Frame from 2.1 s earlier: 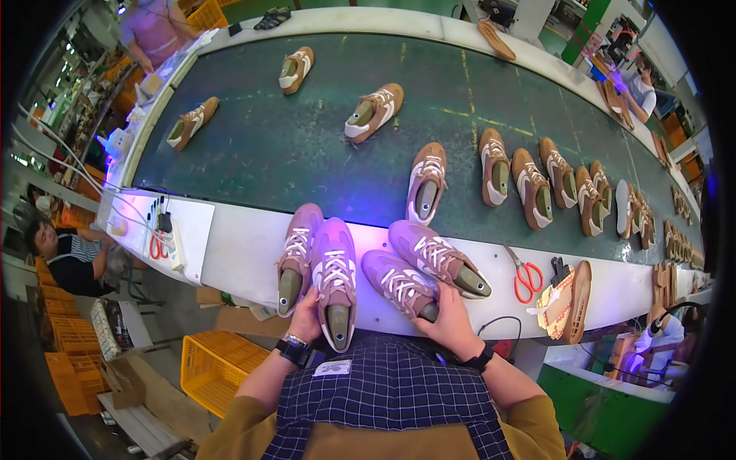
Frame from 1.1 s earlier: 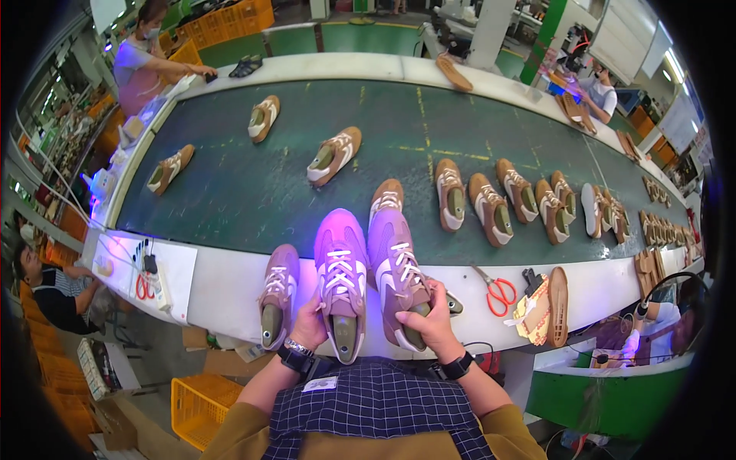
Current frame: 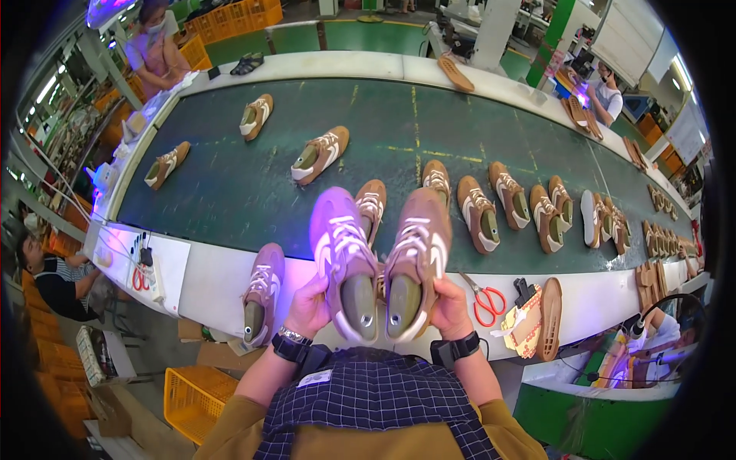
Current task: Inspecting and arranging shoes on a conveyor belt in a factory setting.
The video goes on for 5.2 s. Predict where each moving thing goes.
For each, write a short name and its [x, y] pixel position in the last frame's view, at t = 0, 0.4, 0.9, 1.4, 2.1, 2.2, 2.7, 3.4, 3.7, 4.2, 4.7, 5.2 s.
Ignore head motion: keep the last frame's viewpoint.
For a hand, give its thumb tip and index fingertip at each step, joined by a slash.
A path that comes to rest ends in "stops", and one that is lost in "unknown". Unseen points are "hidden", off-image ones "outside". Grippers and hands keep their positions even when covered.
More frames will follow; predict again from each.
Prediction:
brown sneaker with white laces: [345, 264] [327, 265] [337, 269] [340, 270] [327, 299] [325, 300] [329, 304] [336, 295] [341, 276] [348, 270] stops
brown sneaker with white laces: [416, 262] [449, 276] [453, 283] [460, 280] [497, 289] [493, 291] [515, 299] stops
brown sneaker with white laces: [411, 300] [411, 300] [411, 300] [411, 300] [411, 300] [411, 300] [406, 294] [411, 317] [445, 280] [454, 278] [455, 277] [463, 281]
left hand: [324, 276]/[340, 257] [311, 268]/[319, 254] [328, 270]/[334, 259] [331, 270]/[337, 262] [309, 296]/[323, 285] [311, 300]/[324, 289] [314, 306]/[327, 295] [319, 296]/[329, 280] [329, 277]/[334, 260] [339, 272]/[343, 259] [347, 273]/[350, 260] [351, 276]/[349, 261]
right hand: [435, 278]/[419, 257] [448, 272]/[441, 262] [446, 279]/[440, 267] [448, 280]/[442, 268] [495, 292]/[487, 290] [489, 302]/[492, 294] [408, 318]/[423, 298] [414, 322]/[413, 315] [455, 281]/[443, 266] [462, 280]/[450, 270] [463, 280]/[449, 271] [467, 286]/[457, 272]

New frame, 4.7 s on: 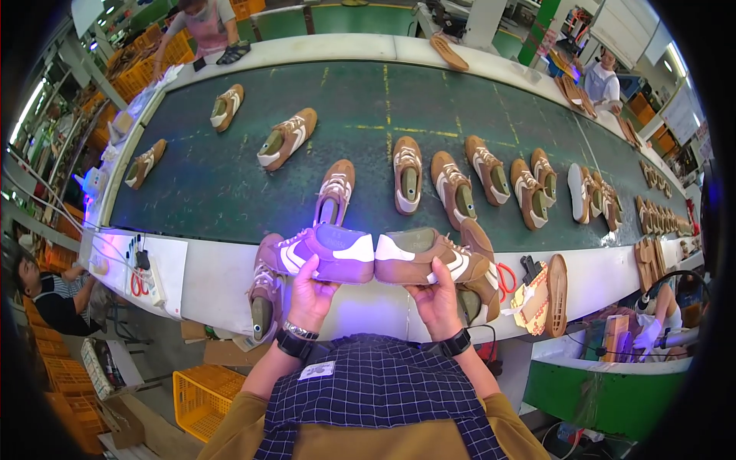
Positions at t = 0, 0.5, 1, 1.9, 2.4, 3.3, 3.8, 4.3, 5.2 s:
brown sneaker with white laces: [325, 254] [321, 257] [326, 269] [227, 198] stops
brown sneaker with white laces: [429, 258] [439, 262] [428, 271] [428, 283] [381, 115] stops
brown sneaker with white laces: [287, 139] [287, 139] [287, 139] [287, 139] [287, 139] [291, 136] [370, 167] [455, 238] [454, 275]
brown sneaker with white laces: [333, 193] [333, 193] [333, 193] [333, 193] [333, 193] [333, 193] [330, 199] [327, 204] [395, 270]
left hand: [316, 257]/[320, 245] [318, 261]/[318, 245] [308, 270]/[315, 254] [235, 210]/[225, 204] [278, 215]/[265, 208] [275, 160]/[268, 144] [329, 213]/[321, 203] [332, 221]/[316, 207] [401, 331]/[361, 271]
right hand: [438, 260]/[423, 252] [442, 266]/[433, 252] [440, 276]/[426, 258] [456, 289]/[431, 287] [357, 208]/[349, 211] [404, 269]/[397, 266] [407, 233]/[390, 229] [466, 241]/[423, 246] [468, 289]/[431, 269]

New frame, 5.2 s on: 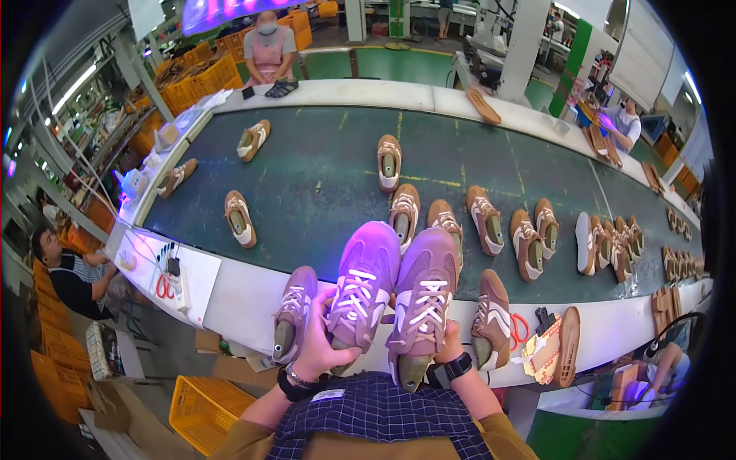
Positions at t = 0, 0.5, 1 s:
brown sneaker with white laces: [423, 305] [431, 315] [440, 313]
brown sneaker with white laces: [362, 290] [376, 316] [385, 309]
left hand: [361, 350]/[334, 289] [355, 346]/[365, 305] [367, 339]/[387, 300]
right hand: [442, 324]/[410, 302] [453, 329]/[420, 315] [460, 328]/[431, 309]

